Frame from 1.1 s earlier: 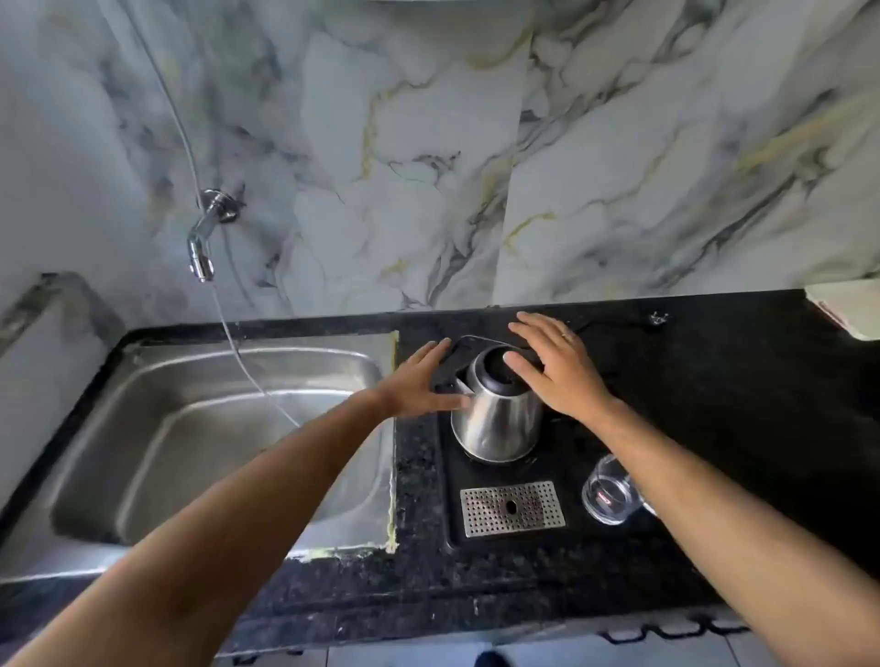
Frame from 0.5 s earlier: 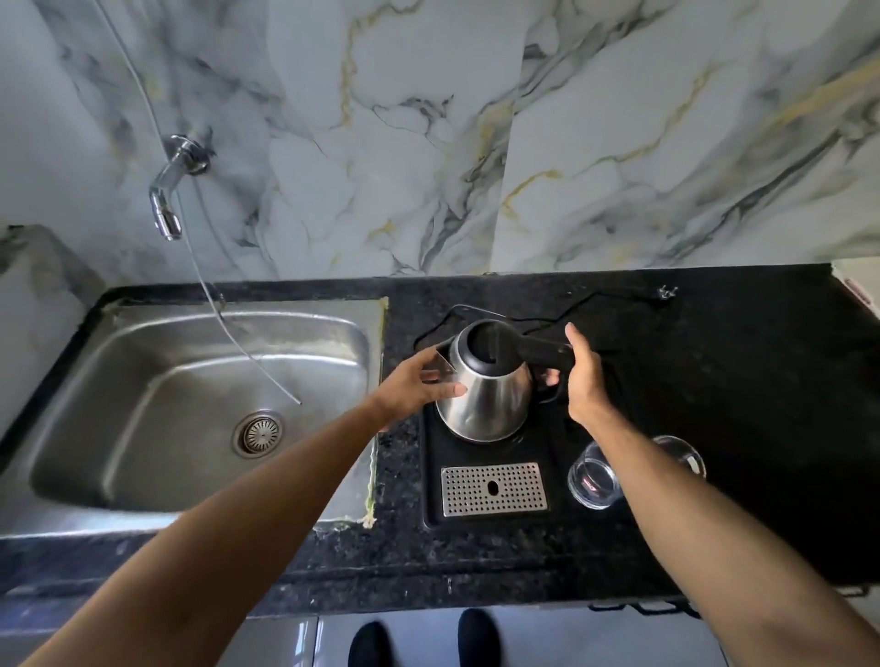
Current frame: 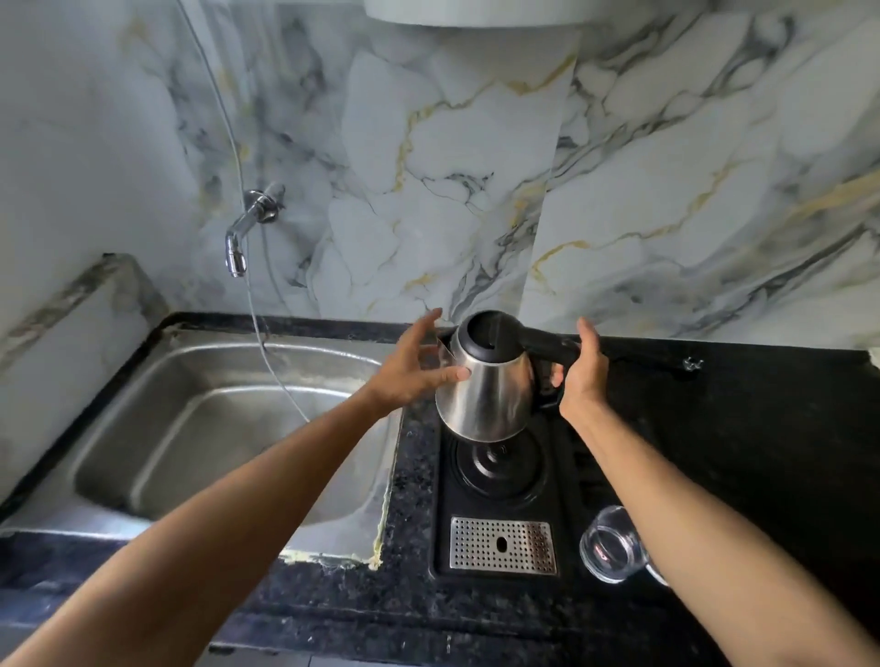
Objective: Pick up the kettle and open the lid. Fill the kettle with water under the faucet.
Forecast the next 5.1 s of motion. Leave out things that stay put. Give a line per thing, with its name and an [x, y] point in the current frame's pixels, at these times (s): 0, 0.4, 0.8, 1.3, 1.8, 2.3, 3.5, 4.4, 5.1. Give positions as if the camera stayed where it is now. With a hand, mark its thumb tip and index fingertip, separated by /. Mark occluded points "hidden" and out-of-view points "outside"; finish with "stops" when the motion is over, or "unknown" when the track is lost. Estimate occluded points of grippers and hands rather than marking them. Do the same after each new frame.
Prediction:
stainless steel electric kettle with black lid and handle: [488, 381] [402, 358] [301, 338] [254, 339] [248, 335] [243, 331] [238, 328] [246, 338] [249, 332]
left hand: [471, 371]/[445, 315] [414, 339]/[389, 299] [312, 318]/[306, 280] [228, 252]/[214, 229] [243, 258]/[231, 260] [231, 238]/[235, 265] [167, 202]/[228, 253] [193, 215]/[231, 251] [243, 264]/[236, 259]
right hand: [573, 315]/[560, 344] [474, 291]/[464, 320] [368, 286]/[361, 312] [314, 292]/[309, 310] [303, 291]/[295, 314] [301, 288]/[291, 309] [302, 282]/[292, 303] [314, 286]/[302, 309] [314, 278]/[308, 302]

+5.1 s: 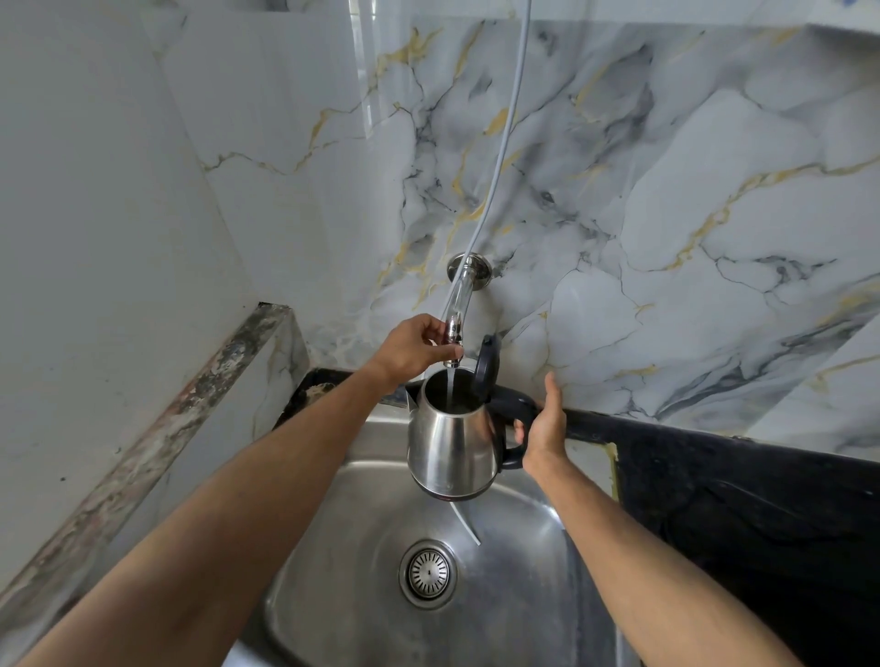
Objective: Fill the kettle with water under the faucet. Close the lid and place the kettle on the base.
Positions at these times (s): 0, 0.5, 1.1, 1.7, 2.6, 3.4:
stainless steel electric kettle with black lid and handle: [454, 437] [455, 434] [479, 461] [599, 500] outside outside
left hand: [463, 353]/[448, 342] [471, 353]/[448, 344] [513, 407]/[517, 367] [612, 456]/[597, 428] [837, 554]/[862, 575] [830, 586]/[857, 619]
right hand: [542, 375]/[521, 399] [544, 376]/[522, 400] [573, 398]/[541, 421] [730, 426]/[681, 461] outside outside

